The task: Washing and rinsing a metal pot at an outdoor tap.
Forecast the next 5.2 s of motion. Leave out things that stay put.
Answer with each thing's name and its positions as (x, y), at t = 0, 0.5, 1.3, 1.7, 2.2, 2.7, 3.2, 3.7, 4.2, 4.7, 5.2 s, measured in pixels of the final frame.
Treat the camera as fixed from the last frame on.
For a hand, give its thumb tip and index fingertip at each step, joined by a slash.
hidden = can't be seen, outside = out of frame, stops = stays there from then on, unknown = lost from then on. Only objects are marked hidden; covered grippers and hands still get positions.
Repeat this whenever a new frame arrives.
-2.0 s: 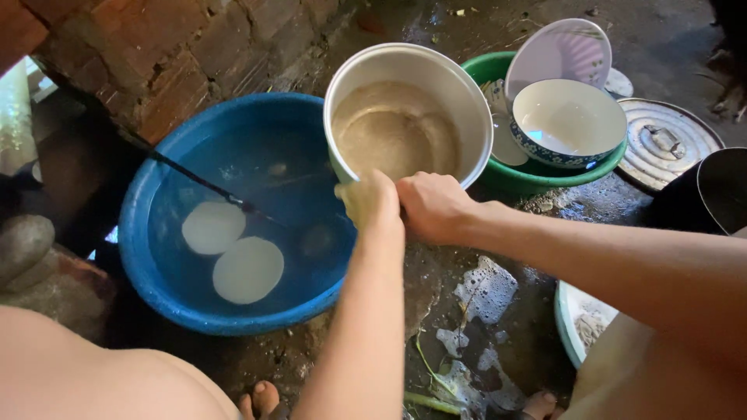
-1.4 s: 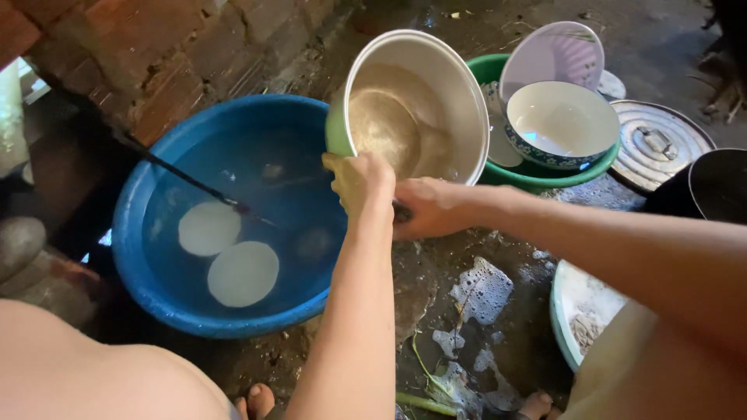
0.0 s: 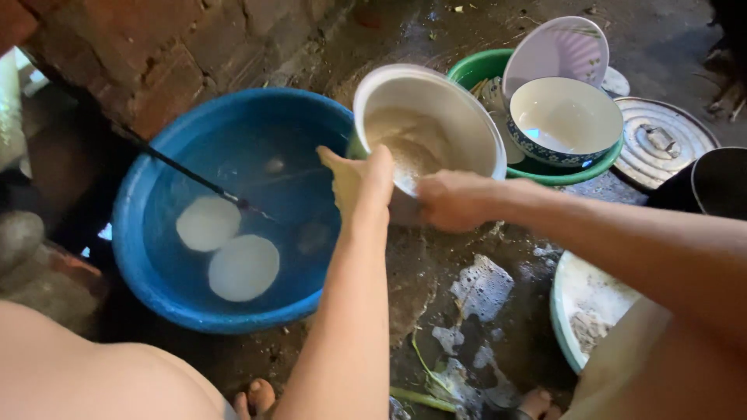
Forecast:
metal pot: (427, 138) (426, 162) (414, 153) (418, 153) (407, 153) (375, 104) (378, 170) (362, 111) (354, 171) (368, 97) (372, 33)
left hand: (378, 154)/(326, 149) (365, 162)/(359, 156) (347, 164)/(341, 164) (349, 164)/(347, 162) (337, 165)/(335, 161) (311, 154)/(305, 142) (305, 149)/(303, 145) (289, 145)/(289, 125) (279, 126)/(273, 132) (318, 88)/(319, 27) (298, 102)/(251, 38)
right hand: (432, 217)/(432, 210) (384, 202)/(380, 201) (376, 206)/(373, 195) (365, 198)/(371, 192) (446, 112)/(447, 61) (451, 69)/(438, 28) (447, 160)/(449, 152) (440, 90)/(447, 30) (421, 156)/(428, 156) (371, 154)/(363, 156) (386, 74)/(372, 75)

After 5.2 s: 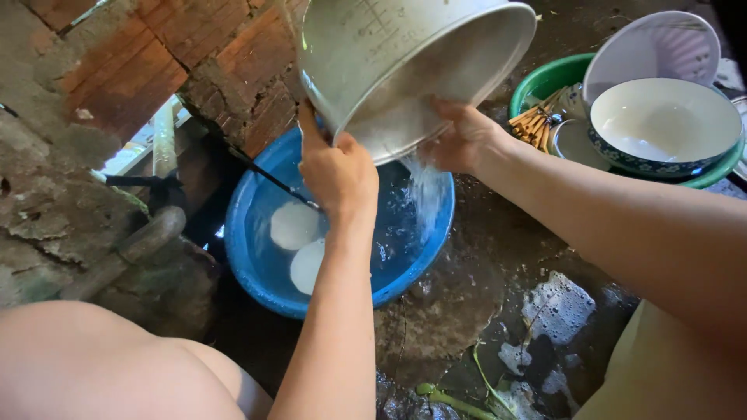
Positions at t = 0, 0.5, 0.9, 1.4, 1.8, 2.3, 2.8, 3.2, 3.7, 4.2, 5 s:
metal pot: (409, 68) (433, 57) (353, 98) (291, 107) (305, 122) (311, 126) (312, 140) (310, 147) (362, 99) (369, 126) (367, 119)
left hand: (340, 138)/(301, 93) (343, 115)/(319, 72) (278, 30)/outside outside outside outside outside outside (288, 81)/(235, 57) (301, 160)/(290, 162) (314, 160)/(307, 172)
right hand: (431, 98)/(419, 100) (421, 115)/(418, 127) (389, 137)/(385, 142) (325, 128)/(317, 129) (328, 130)/(318, 132) (336, 133)/(331, 133) (336, 141)/(337, 142) (339, 140)/(368, 142) (411, 145)/(411, 124) (424, 142)/(414, 126) (436, 128)/(447, 77)

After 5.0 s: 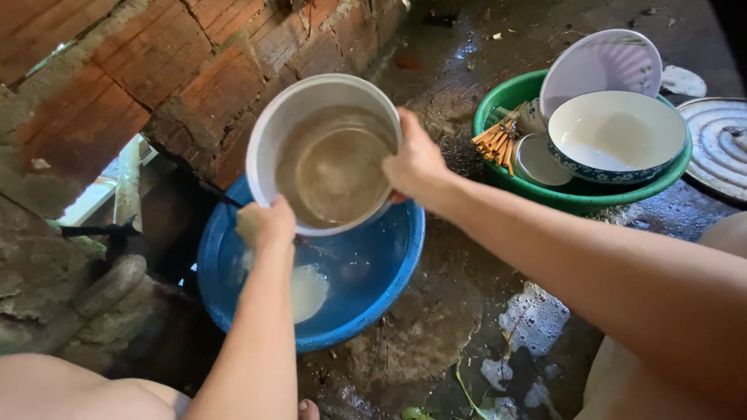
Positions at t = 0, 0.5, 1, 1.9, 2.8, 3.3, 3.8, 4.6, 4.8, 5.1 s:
metal pot: (327, 154) (334, 176) (343, 199) (350, 146) (341, 145) (349, 213) (364, 130) (332, 97) (322, 76) (379, 81)
left hand: (277, 195)/(272, 206) (291, 216)/(295, 215) (286, 190)/(294, 192) (286, 167)/(282, 165) (313, 193)/(311, 192) (277, 181)/(289, 181) (292, 159)/(285, 129) (333, 174)/(332, 175) (325, 160)/(330, 159) (327, 157)/(327, 154)
right hand: (392, 163)/(400, 113) (373, 157)/(376, 119) (402, 177)/(405, 178) (404, 178)/(413, 159) (385, 138)/(388, 91) (405, 166)/(408, 179) (395, 191)/(393, 193) (368, 178)/(367, 182) (363, 197)/(356, 200) (358, 176)/(363, 188)

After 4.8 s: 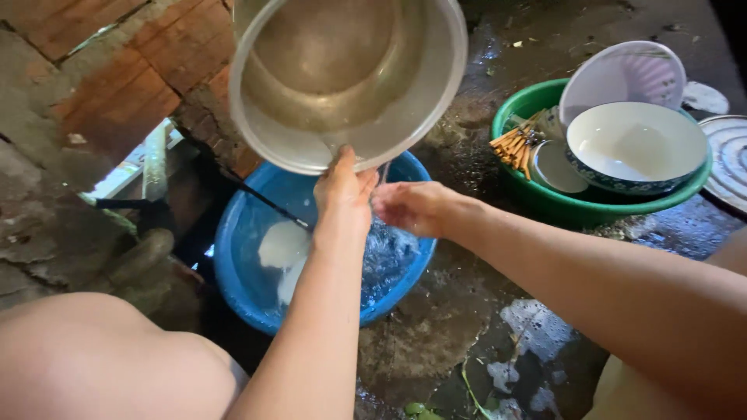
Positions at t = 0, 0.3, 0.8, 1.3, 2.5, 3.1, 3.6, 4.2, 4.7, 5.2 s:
metal pot: (347, 68) (403, 73) (361, 73) (367, 71) (311, 140) (314, 151) (308, 158) (359, 115) (373, 133) (367, 120)
left hand: (345, 150)/(350, 150) (349, 145)/(348, 144) (320, 146)/(318, 147) (321, 133)/(283, 141) outside outside outside outside (319, 161)/(316, 164) (322, 157)/(322, 160)
right hand: (381, 188)/(374, 191) (377, 168)/(381, 178) (377, 150)/(373, 150) (383, 145)/(366, 149) (322, 157)/(305, 174) (323, 164)/(307, 176) (320, 167)/(303, 183) (378, 169)/(361, 171) (413, 165)/(402, 170) (412, 135)/(412, 143)

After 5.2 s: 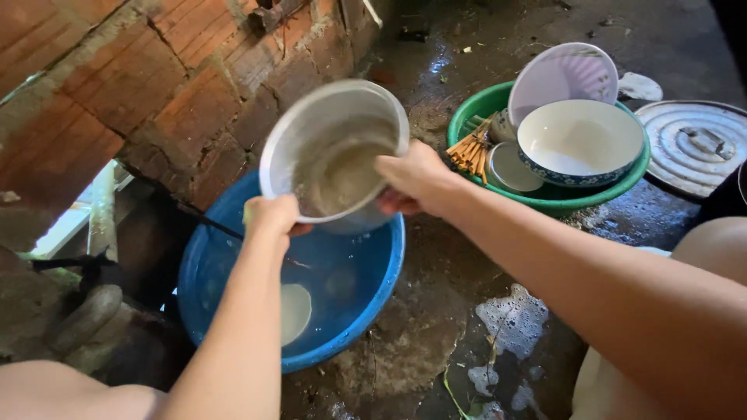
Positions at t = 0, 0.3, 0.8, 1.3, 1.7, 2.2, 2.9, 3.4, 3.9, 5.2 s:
metal pot: (336, 155) (334, 158) (328, 159) (340, 213) (327, 161) (333, 164) (342, 149) (364, 213) (344, 212) (347, 126)
left hand: (293, 195)/(294, 198) (278, 189)/(271, 198) (299, 214)/(301, 218) (285, 201)/(287, 215) (269, 193)/(274, 188) (280, 187)/(284, 194) (304, 201)/(309, 201) (295, 212)/(304, 228) (286, 190)/(290, 206) (289, 174)/(247, 137)
right hand: (384, 170)/(385, 176) (378, 204)/(380, 189) (346, 162)/(381, 148) (394, 157)/(396, 196) (371, 206)/(373, 190) (384, 187)/(387, 160) (395, 161)/(399, 129) (401, 141)/(408, 158) (408, 201)/(416, 207) (375, 180)/(361, 185)

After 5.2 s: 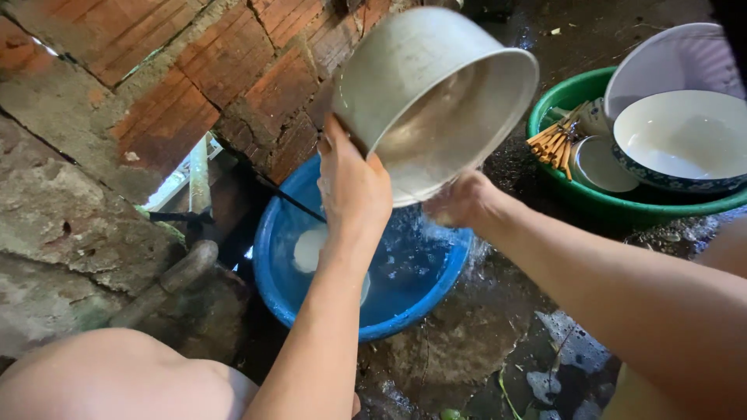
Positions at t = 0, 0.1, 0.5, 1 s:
metal pot: (430, 103) (437, 93) (429, 73) (415, 89)
left hand: (366, 150)/(329, 110) (369, 146)/(327, 96) (362, 144)/(321, 88) (361, 147)/(319, 78)
right hand: (441, 163)/(427, 167) (441, 158)/(432, 160) (434, 164)/(428, 172) (489, 127)/(470, 117)

